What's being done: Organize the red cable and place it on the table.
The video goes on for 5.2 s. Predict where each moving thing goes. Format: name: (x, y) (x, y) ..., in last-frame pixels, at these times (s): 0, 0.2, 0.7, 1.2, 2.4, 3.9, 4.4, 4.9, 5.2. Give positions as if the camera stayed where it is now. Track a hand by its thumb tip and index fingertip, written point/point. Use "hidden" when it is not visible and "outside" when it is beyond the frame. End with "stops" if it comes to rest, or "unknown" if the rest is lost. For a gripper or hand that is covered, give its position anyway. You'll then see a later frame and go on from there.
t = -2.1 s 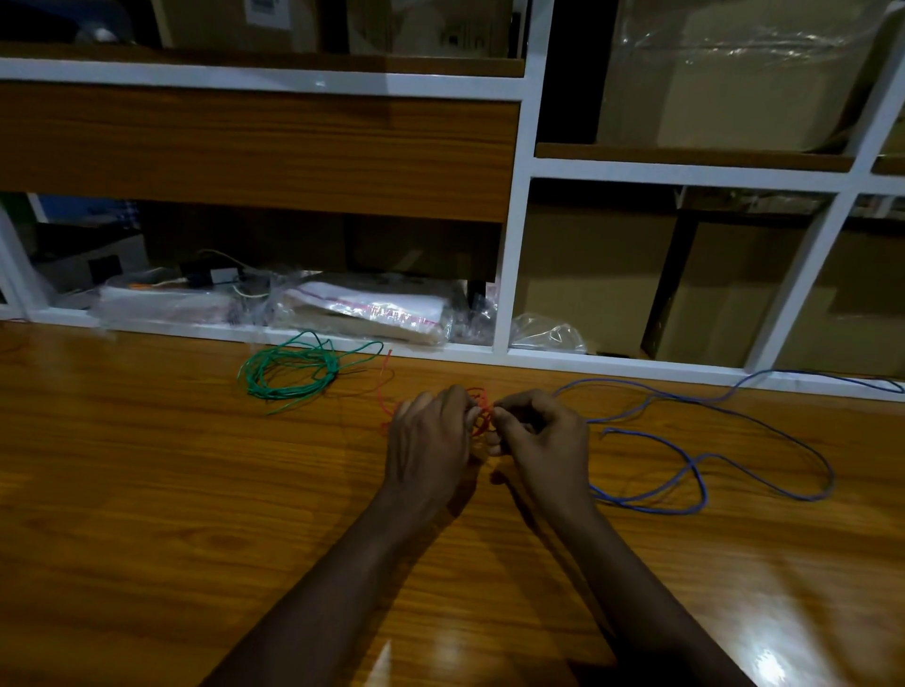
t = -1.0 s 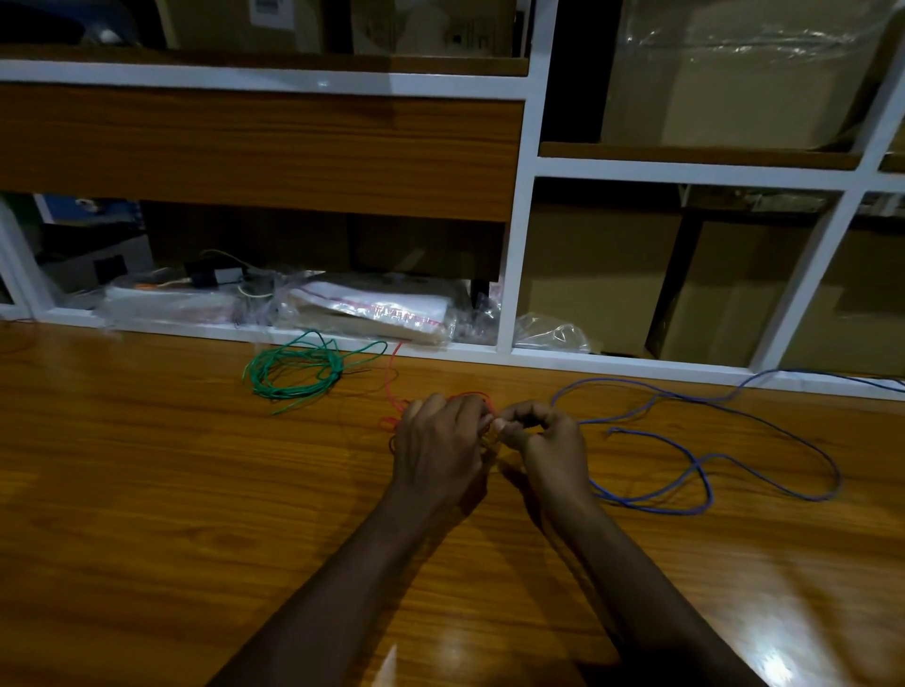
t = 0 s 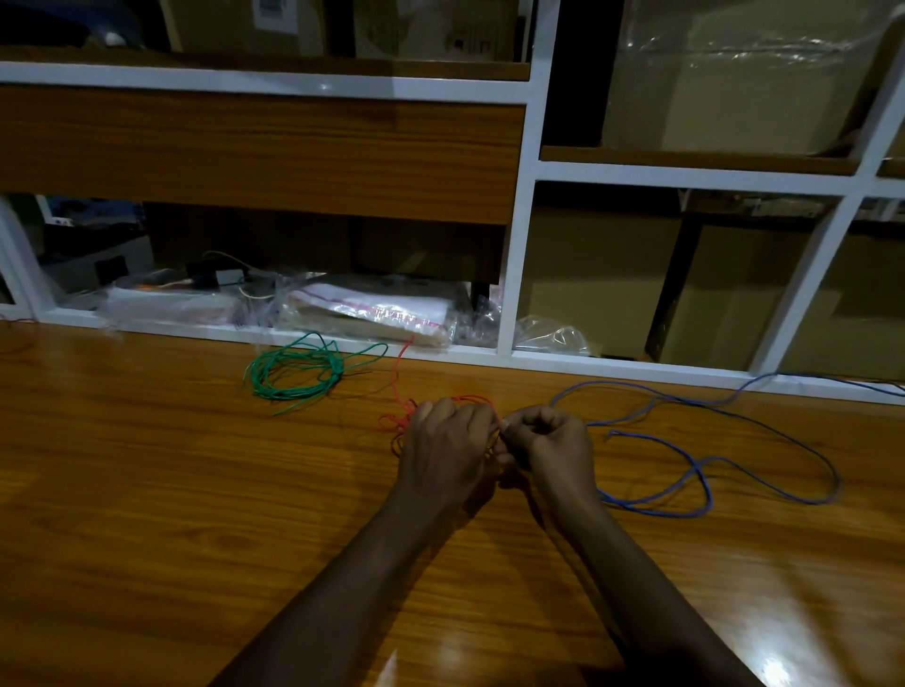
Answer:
red cable: (467, 404) (465, 405) (464, 405) (467, 407) (496, 427) (467, 406) (469, 407) stops
left hand: (495, 428)/(481, 430) (500, 431)/(484, 431) (498, 434)/(487, 433) (493, 436)/(488, 431) (499, 432)/(496, 423) (503, 422)/(505, 405) (496, 426)/(484, 428) (505, 434)/(497, 437) (501, 441)/(497, 439)
right hand: (504, 423)/(503, 430) (504, 422)/(503, 430) (508, 427)/(504, 431) (507, 424)/(505, 426) (529, 408)/(525, 411) (516, 413)/(516, 418) (516, 414)/(515, 417) (525, 412)/(529, 422) (524, 413)/(530, 420)

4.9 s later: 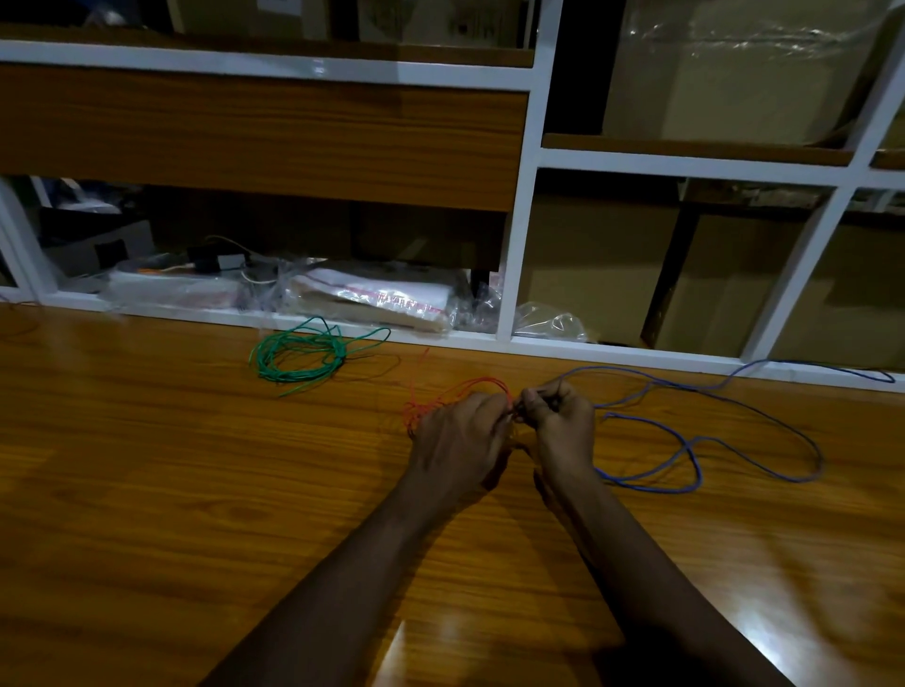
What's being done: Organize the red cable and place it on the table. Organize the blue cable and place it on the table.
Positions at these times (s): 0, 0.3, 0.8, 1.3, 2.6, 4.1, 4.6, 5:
red cable: (472, 390) (477, 388) (491, 397) (477, 418) (309, 405) (286, 410) stops
blue cable: (682, 431) (682, 431) (682, 431) (682, 431) (682, 431) (682, 431) (667, 427) (663, 427)
left hand: (506, 413)/(498, 416) (502, 420)/(498, 419) (493, 411)/(488, 407) (430, 363)/(437, 380) (296, 440)/(328, 415) (575, 446)/(576, 414) (576, 423)/(578, 405) (533, 426)/(560, 413)
right hand: (525, 394)/(529, 403) (524, 394)/(530, 401) (512, 412)/(507, 390) (495, 392)/(510, 340) (457, 395)/(455, 378) (686, 423)/(686, 424) (667, 393)/(656, 375) (636, 430)/(618, 421)

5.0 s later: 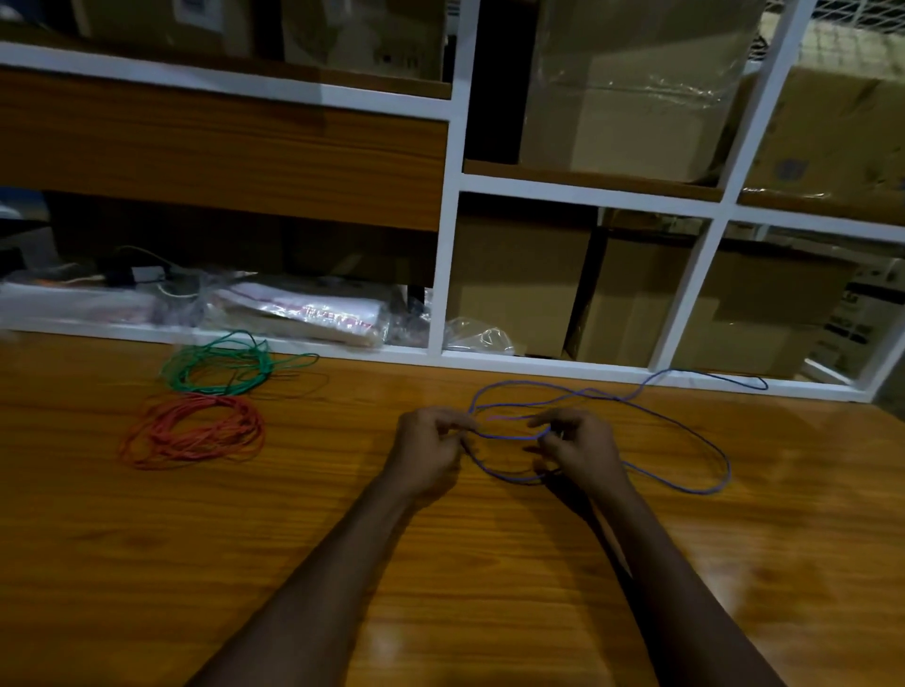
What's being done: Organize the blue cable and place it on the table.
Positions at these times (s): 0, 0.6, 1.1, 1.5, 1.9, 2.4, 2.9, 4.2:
blue cable: (566, 432) (536, 419) (528, 427) (520, 425) (521, 419) (521, 419) (505, 427) (450, 420)
left hand: (453, 437)/(478, 423) (444, 401)/(441, 389) (413, 386)/(430, 387) (368, 370)/(377, 379) (350, 383)/(355, 370) (355, 387)/(371, 388) (350, 373)/(361, 377) (373, 379)/(397, 372)
right hand: (548, 436)/(531, 428) (478, 461)/(486, 454) (477, 408)/(476, 366) (515, 427)/(518, 423) (523, 417)/(524, 414) (523, 428)/(526, 392) (511, 437)/(487, 435) (552, 391)/(544, 393)

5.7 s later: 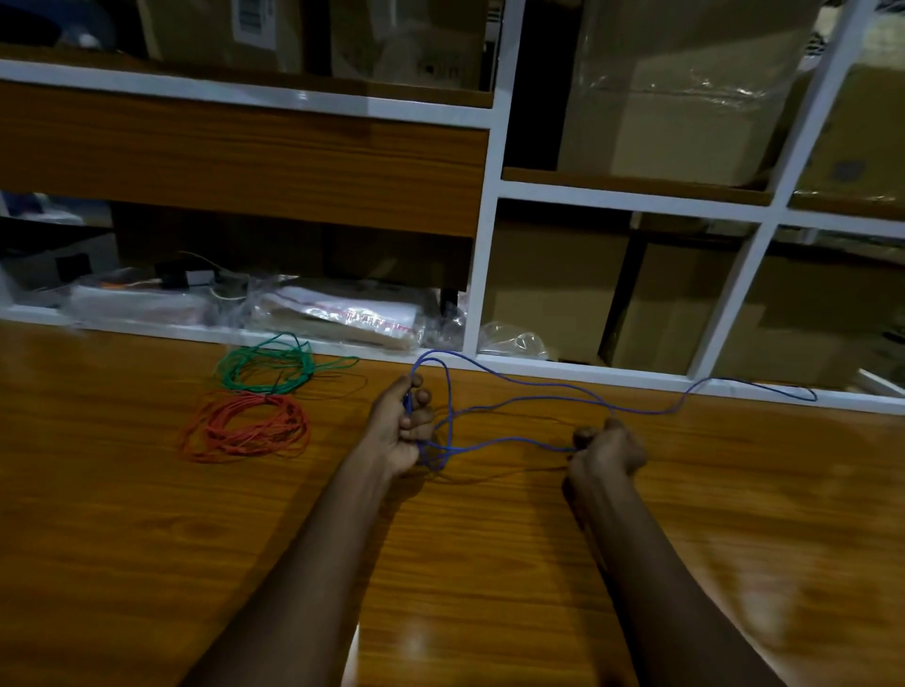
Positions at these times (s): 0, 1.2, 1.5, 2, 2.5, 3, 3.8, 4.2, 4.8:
blue cable: (488, 408) (482, 440) (483, 445) (478, 443) (468, 409) (470, 398) (448, 379) (446, 377) (423, 374)
left hand: (414, 375)/(418, 384) (413, 374)/(422, 386) (446, 401)/(453, 410) (436, 398)/(448, 408) (417, 358)/(425, 376) (408, 359)/(414, 376) (369, 350)/(384, 363) (368, 351)/(384, 363) (352, 360)/(368, 370)
right hand: (603, 420)/(612, 418) (520, 419)/(521, 418) (525, 386)/(523, 390) (505, 391)/(503, 391) (528, 395)/(526, 398) (581, 397)/(567, 415) (558, 413)/(554, 414) (549, 412)/(536, 412) (511, 408)/(551, 380)

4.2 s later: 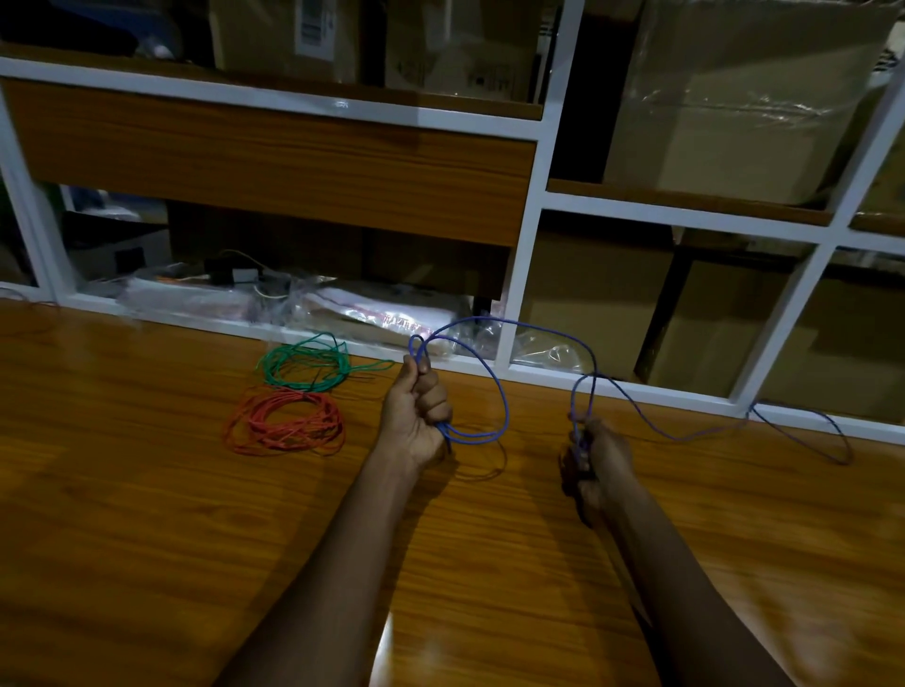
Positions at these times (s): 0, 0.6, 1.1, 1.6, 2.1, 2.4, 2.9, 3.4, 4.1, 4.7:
blue cable: (484, 385) (461, 381) (455, 393) (466, 444) (498, 444) (496, 440) (477, 396) (486, 415) (479, 412) (474, 406)
left hand: (409, 355)/(425, 368) (393, 363)/(408, 374) (394, 359)/(413, 370) (454, 370)/(464, 393) (467, 383)/(476, 403) (470, 391)/(480, 414) (412, 356)/(416, 374) (427, 366)/(431, 385) (412, 362)/(421, 379) (409, 360)/(416, 381)
right hand: (585, 427)/(572, 426) (548, 421)/(589, 395) (498, 459)/(485, 435) (495, 433)/(517, 415) (546, 407)/(559, 426) (559, 398)/(557, 397) (551, 438)/(540, 408) (579, 403)/(599, 417) (594, 414)/(582, 407) (601, 425)/(593, 427)

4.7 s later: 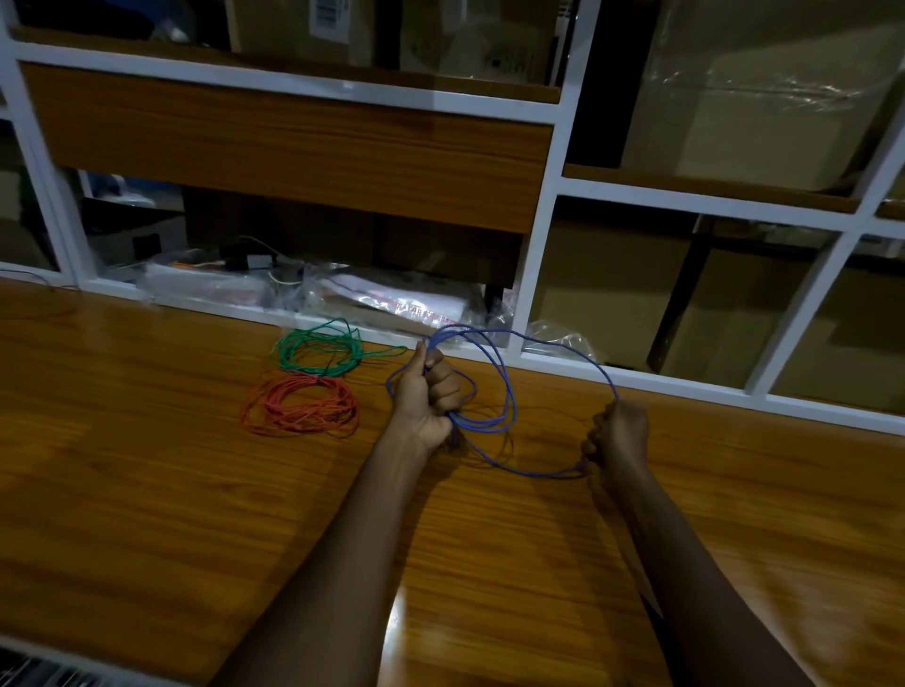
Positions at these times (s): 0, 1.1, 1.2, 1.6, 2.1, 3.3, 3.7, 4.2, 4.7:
blue cable: (486, 391) (466, 394) (474, 400) (479, 405) (497, 414) (476, 378) (462, 379) (466, 391) (461, 391)
left hand: (423, 345)/(429, 365) (452, 348)/(463, 379) (476, 355)/(484, 390) (462, 353)/(468, 383) (484, 359)/(489, 384) (417, 345)/(424, 365) (409, 343)/(421, 362) (412, 344)/(415, 366) (418, 344)/(420, 353)
right hand: (613, 413)/(605, 414) (500, 426)/(500, 424) (503, 407)/(511, 409) (555, 433)/(564, 440) (580, 381)/(576, 411) (602, 397)/(591, 397) (545, 438)/(541, 431) (591, 430)/(594, 415) (550, 442)/(554, 430)

